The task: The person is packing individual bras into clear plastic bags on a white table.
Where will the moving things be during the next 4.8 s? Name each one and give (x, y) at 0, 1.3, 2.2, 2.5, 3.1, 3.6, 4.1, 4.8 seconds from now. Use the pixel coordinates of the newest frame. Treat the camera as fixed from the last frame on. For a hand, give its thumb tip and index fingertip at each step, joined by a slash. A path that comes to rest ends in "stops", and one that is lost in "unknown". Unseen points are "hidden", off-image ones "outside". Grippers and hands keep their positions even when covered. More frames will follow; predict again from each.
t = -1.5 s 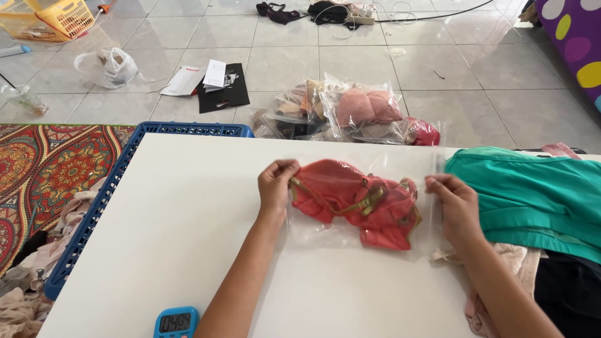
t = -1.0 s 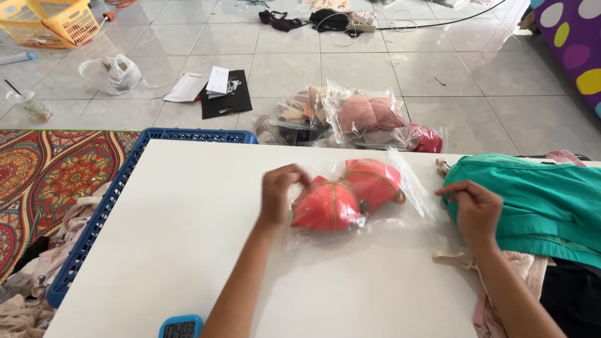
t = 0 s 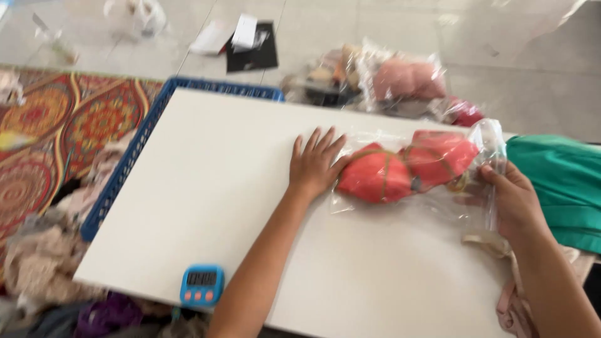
red bra in clear bag: (408, 169) (375, 70) stops
left hand: (350, 157)/(346, 137) (344, 155)/(343, 133) (342, 156)/(342, 133) (342, 155)/(341, 136) (343, 153)/(342, 130) (342, 152)/(342, 131) (328, 146)/(319, 134) (323, 145)/(323, 123)
right hand: (482, 168)/(482, 167) (474, 281)/(471, 253) (514, 290)/(536, 257) (504, 283)/(530, 254) (535, 316)/(565, 303) outside outside outside

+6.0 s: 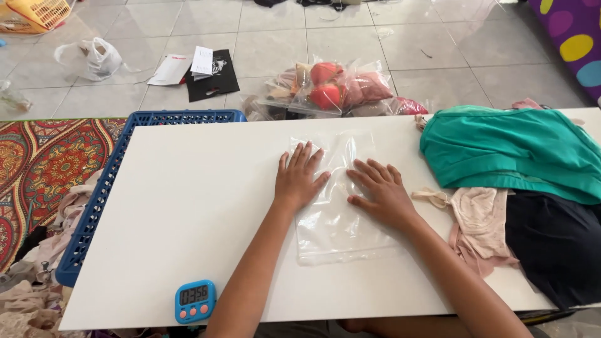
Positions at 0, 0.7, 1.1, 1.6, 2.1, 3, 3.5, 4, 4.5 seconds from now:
clear plastic zip bag: (338, 199) (336, 191) (352, 172) (325, 151) (331, 147) (329, 143) (340, 142) (344, 133) (341, 141)
left hand: (330, 172)/(322, 152) (325, 168)/(318, 148) (355, 204)/(349, 179) (359, 198)/(350, 193) (349, 191)/(356, 179) (313, 159)/(313, 154) (327, 176)/(341, 165) (335, 179)/(343, 151) (317, 176)/(338, 153)
right hand: (347, 199)/(346, 174) (342, 195)/(343, 169) (365, 174)/(360, 164) (362, 194)/(362, 187) (363, 180)/(366, 186) (365, 187)/(371, 198) (378, 174)/(385, 191) (368, 173)/(392, 167) (411, 154)/(414, 150)

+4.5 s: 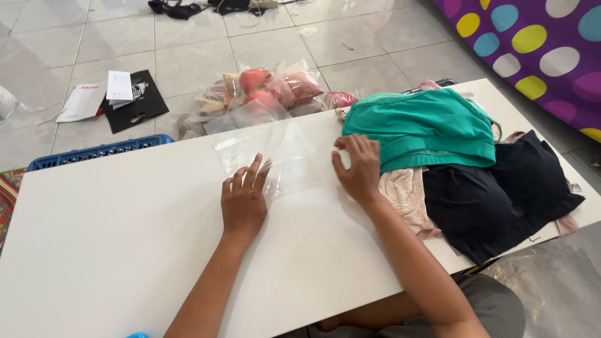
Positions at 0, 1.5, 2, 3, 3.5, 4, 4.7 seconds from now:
black seamless bra: (502, 199) (502, 199) (502, 199) (537, 197) (401, 234) (389, 240) (369, 263)
teal green sports bra: (420, 129) (415, 130) (385, 146) stops
left hand: (253, 191)/(269, 164) (249, 195)/(257, 165) (249, 192)/(256, 164) (250, 200)/(275, 190) (332, 230)/(333, 215) (324, 230)/(330, 219) (302, 244)/(306, 238)
right hand: (336, 152)/(338, 148) (358, 142)/(368, 124) (363, 145)/(356, 138) outside (349, 266)/(344, 230) (443, 251)/(464, 236) (400, 288)/(401, 248)

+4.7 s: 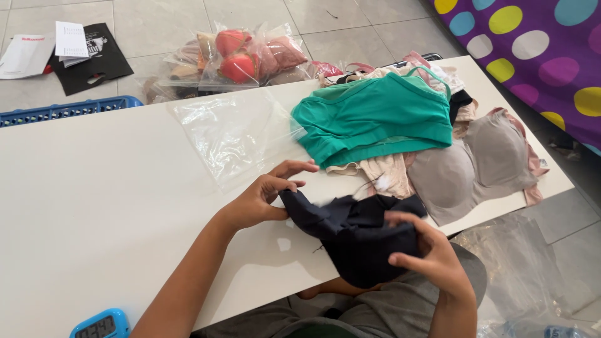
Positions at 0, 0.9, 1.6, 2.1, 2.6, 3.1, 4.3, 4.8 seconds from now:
clear plastic zip bag: (237, 136) (237, 136) (237, 136) (226, 130) (220, 126) (234, 121) (239, 109) (265, 112)
black seamless bra: (355, 235) (331, 233) (317, 227) (326, 185) (328, 191) (325, 196) (315, 202) (299, 186)
left hand: (293, 216)/(300, 209) (309, 206)/(284, 162) (302, 195)/(296, 159) (243, 162)/(238, 129) (234, 155)/(245, 153) (266, 151)/(275, 151) (258, 164)/(264, 123) (277, 177)/(303, 147)
right hand: (388, 257)/(390, 219) (360, 237)/(376, 195) (314, 205)/(309, 163) (319, 136)/(315, 108) (321, 141)/(319, 113) (313, 153)/(314, 120) (297, 160)/(301, 130) (298, 139)/(296, 129)

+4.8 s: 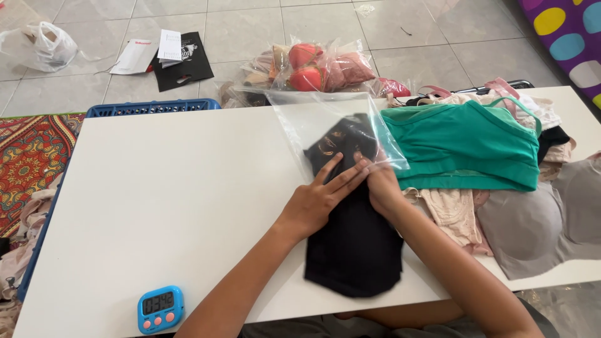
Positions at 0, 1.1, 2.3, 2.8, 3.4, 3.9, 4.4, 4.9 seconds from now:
clear plastic zip bag: (331, 131) (321, 133) (329, 134) (321, 136) (324, 133) (322, 135) (317, 139) (302, 126)
black seamless bra: (352, 208) (357, 206) (316, 137) (314, 142) (314, 137) (310, 138) (306, 140) (299, 129)
left hand: (331, 195)/(363, 170) (314, 197)/(348, 158) (331, 202)/(365, 167) (325, 191)/(350, 160) (329, 193)/(356, 167) (327, 190)/(353, 165) (332, 185)/(355, 172) (321, 179)/(325, 161)
right hand: (357, 160)/(356, 149) (395, 232)/(402, 206) (355, 154)/(349, 156) (354, 179)/(356, 170) (364, 174)/(355, 167) (377, 197)/(377, 174) (372, 184)/(364, 181) (338, 179)/(336, 155)

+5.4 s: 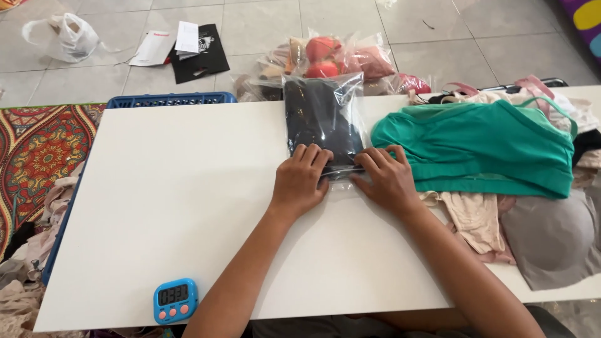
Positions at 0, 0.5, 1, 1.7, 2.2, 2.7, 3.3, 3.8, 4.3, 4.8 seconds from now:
clear plastic zip bag: (324, 127) (327, 127) (326, 122) (309, 145) (310, 152) (321, 168) (313, 217) (343, 250) (341, 257) (341, 258)
black seamless bra: (321, 127) (325, 125) (323, 122) (307, 143) (310, 149) (321, 163) (316, 217) (345, 252) (343, 259) (343, 260)
left hand: (324, 179)/(329, 161) (322, 182)/(328, 174) (318, 172)/(305, 176) (242, 154)/(254, 134) (243, 152)/(252, 129) (263, 141)/(253, 145) (284, 151)/(276, 144) (341, 183)/(337, 165) stops
right hand: (350, 173)/(358, 165) (361, 177)/(364, 174) (346, 204)/(343, 187) (394, 152)/(398, 143) (379, 167)/(371, 163) (362, 193)/(365, 195) (367, 178)/(361, 180) (345, 179)/(344, 168) (349, 181)/(352, 180) (348, 182)/(345, 177)

